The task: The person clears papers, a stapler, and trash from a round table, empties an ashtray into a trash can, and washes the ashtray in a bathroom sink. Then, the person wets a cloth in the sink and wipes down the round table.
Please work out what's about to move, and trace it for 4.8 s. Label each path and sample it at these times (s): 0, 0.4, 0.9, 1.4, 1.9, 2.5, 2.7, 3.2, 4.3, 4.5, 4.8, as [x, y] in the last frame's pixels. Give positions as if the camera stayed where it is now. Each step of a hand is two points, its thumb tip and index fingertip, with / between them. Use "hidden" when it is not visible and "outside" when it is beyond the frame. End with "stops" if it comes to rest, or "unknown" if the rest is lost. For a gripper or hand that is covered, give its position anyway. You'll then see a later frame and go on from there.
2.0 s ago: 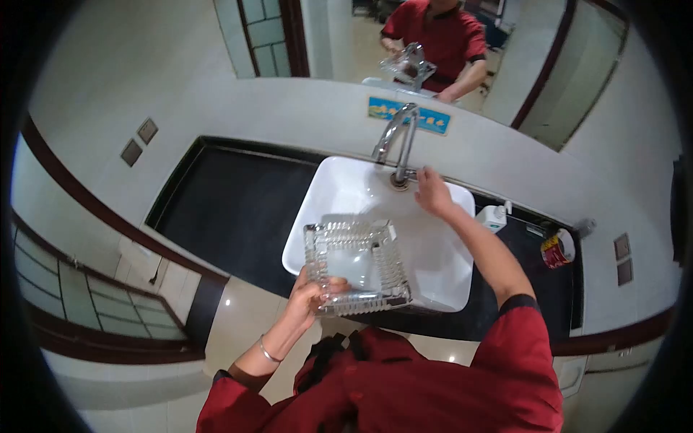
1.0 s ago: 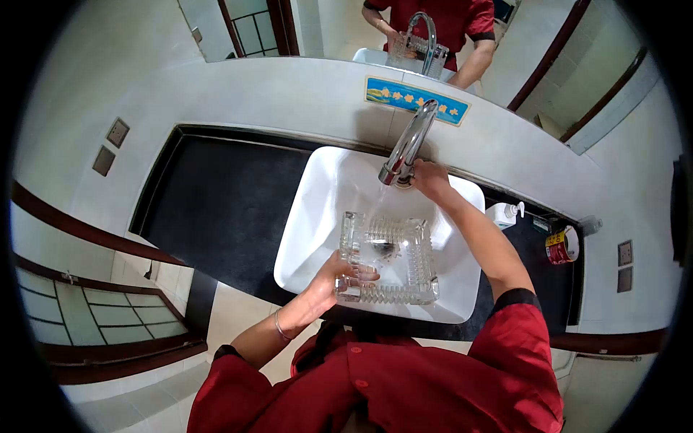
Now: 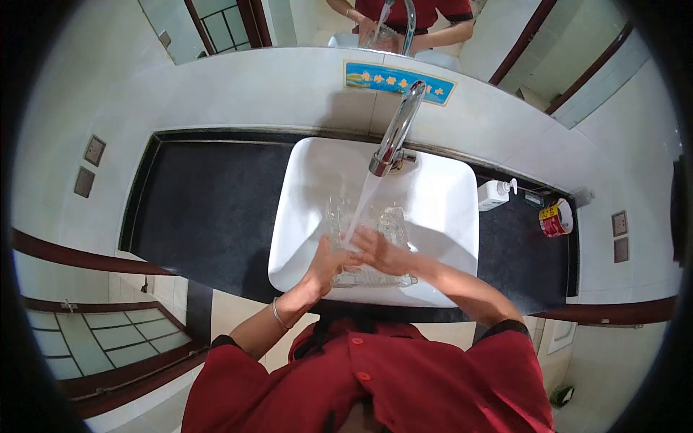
square glass ashtray: [368, 245] [379, 257] [374, 257] [371, 258] [371, 252] [370, 259] [375, 259] [365, 256] [365, 261] [365, 256] [357, 254]
left hand: [351, 252]/[344, 237] [355, 263]/[353, 247] [346, 259]/[351, 248] [379, 259]/[375, 238] [382, 285]/[384, 275] [342, 251]/[342, 242] [341, 270]/[339, 258] [335, 260]/[338, 242] [343, 261]/[345, 259] [342, 259]/[342, 256] [341, 256]/[339, 250]
right hand: [367, 257]/[359, 240] [355, 229]/[359, 212] [401, 255]/[399, 235] [395, 260]/[392, 241] [399, 254]/[408, 233] [402, 263]/[404, 237] [403, 264]/[400, 242] [394, 250]/[387, 236] [367, 254]/[365, 240] [354, 276]/[345, 267] [366, 273]/[361, 263]

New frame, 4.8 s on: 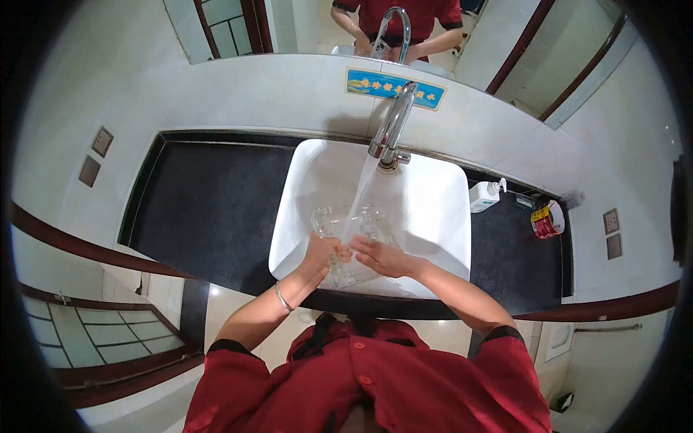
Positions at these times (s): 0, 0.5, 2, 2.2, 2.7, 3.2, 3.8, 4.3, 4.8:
square glass ashtray: [355, 245] [363, 251] [369, 247] [366, 246] [370, 247] [365, 241] [410, 214] [413, 211] [404, 220]
left hand: [340, 246]/[338, 241] [345, 255]/[350, 242] [334, 249]/[344, 241] [333, 248]/[340, 238] [345, 249]/[353, 237] [343, 245]/[344, 230] [394, 238]/[389, 242] [377, 214]/[358, 205] [381, 260]/[385, 234]
right hand: [363, 261]/[359, 254] [372, 248]/[363, 239] [398, 163]/[399, 148] [395, 168]/[396, 156] [358, 240]/[345, 228] [385, 220]/[387, 204] [431, 227]/[440, 214] [434, 228]/[444, 215] [417, 240]/[431, 227]

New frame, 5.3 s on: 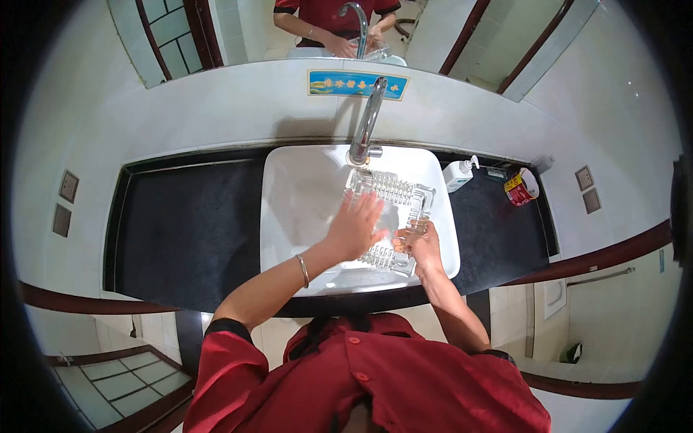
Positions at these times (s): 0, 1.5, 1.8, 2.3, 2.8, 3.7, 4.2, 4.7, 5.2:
square glass ashtray: [388, 221] [509, 249] [494, 254] [487, 250] stops
left hand: [384, 234]/[383, 205] [494, 234]/[485, 222] [480, 241]/[475, 234] [473, 238]/[469, 230] [465, 236]/[461, 228] [586, 303]/[594, 298] [612, 342]/[616, 341] [621, 366]/[622, 368] unknown
right hand: [406, 237]/[411, 223] [509, 272]/[514, 262] [500, 264]/[496, 267] [492, 262]/[494, 266] [492, 265]/[493, 267] [570, 374]/[570, 374] [583, 392]/[586, 402] [581, 391]/[580, 404] [587, 390]/[581, 399]

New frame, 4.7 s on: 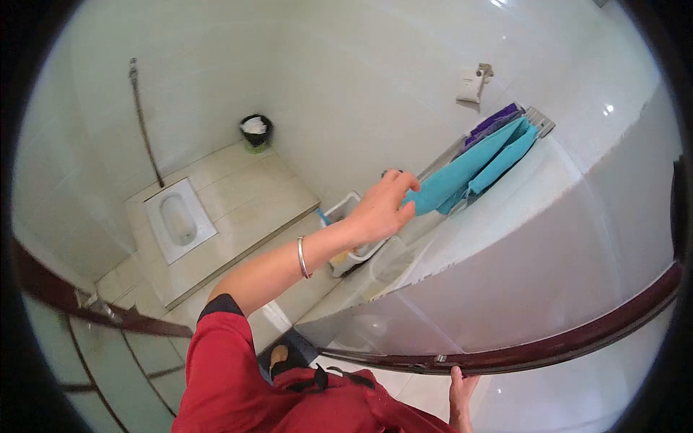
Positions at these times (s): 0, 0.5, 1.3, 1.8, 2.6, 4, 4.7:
dark gray cloth: [493, 130] [489, 111] [492, 110] [425, 116] outside hidden hidden
left hand: [411, 204]/[414, 189] [472, 133]/[478, 133] [495, 93]/[497, 96] [433, 138]/[436, 134] outside unknown
right hand: [450, 371]/[475, 353] [455, 367]/[467, 361] [450, 380]/[461, 371] [450, 368]/[453, 363] outside unknown

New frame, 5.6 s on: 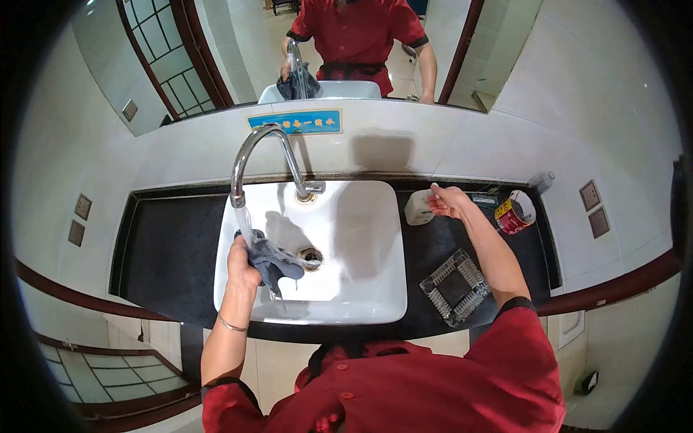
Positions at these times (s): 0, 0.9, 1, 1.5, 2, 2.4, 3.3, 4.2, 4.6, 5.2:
dark gray cloth: [271, 261] [306, 272] [311, 280] [284, 298] [272, 286] [283, 279] [287, 280] [262, 277] [286, 277] [283, 276]
left hand: [245, 232]/[254, 231] [282, 250]/[293, 250] [285, 251]/[298, 251] [261, 260]/[274, 255] [253, 264]/[267, 258] [261, 258]/[274, 255] [261, 260]/[272, 257] [248, 259]/[256, 254] [250, 266]/[267, 263] [252, 264]/[260, 262]
right hand: [431, 186]/[430, 199] [324, 246]/[317, 252] [292, 252]/[286, 261] [258, 264]/[254, 259] [251, 285]/[258, 272] [258, 274]/[262, 272] [257, 278]/[264, 275] [283, 251]/[286, 261] [243, 294]/[255, 285] [266, 258]/[276, 252]

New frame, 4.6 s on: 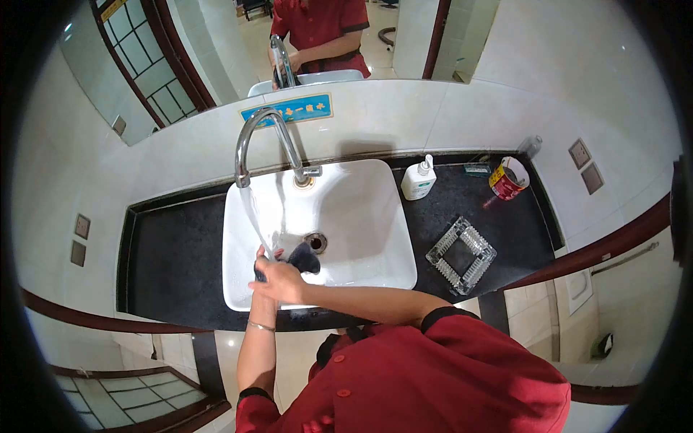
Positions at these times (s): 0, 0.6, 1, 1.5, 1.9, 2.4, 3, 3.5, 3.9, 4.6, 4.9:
dark gray cloth: [295, 261] [292, 260] [275, 260] [275, 256] [289, 262] [294, 268] [281, 256] [260, 257] [288, 261] [286, 255] [308, 262]
left hand: [257, 257]/[274, 251] [259, 253]/[266, 251] [264, 245]/[277, 239] [261, 250]/[278, 248] [268, 251]/[279, 248] [276, 254]/[288, 253] [271, 262]/[276, 257] [251, 253]/[270, 247] [276, 258]/[286, 253] [298, 258]/[302, 254] [310, 257]/[326, 256]
right hand: [254, 281]/[265, 271] [273, 244]/[282, 237] [259, 283]/[269, 274] [259, 262]/[270, 254] [272, 236]/[284, 237] [283, 251]/[288, 248] [277, 238]/[284, 234] [262, 265]/[262, 249] [289, 227]/[266, 227] [281, 259]/[279, 250] [294, 232]/[271, 233]

